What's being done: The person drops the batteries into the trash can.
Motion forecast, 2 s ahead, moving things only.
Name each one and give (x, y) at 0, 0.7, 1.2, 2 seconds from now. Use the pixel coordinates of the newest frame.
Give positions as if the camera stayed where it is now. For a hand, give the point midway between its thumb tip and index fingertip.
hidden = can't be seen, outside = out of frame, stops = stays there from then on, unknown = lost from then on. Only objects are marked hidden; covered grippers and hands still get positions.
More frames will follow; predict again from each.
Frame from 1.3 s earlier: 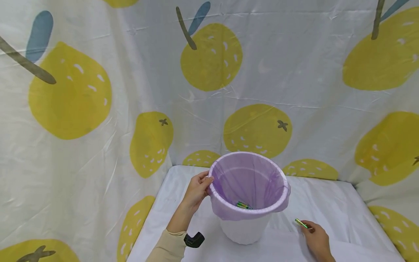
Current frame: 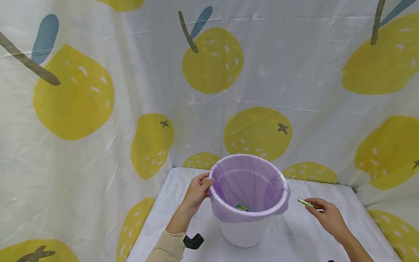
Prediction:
green battery: (305, 203) (297, 176) (277, 165) (250, 155)
right hand: (310, 205) (303, 179) (282, 167) (256, 157)

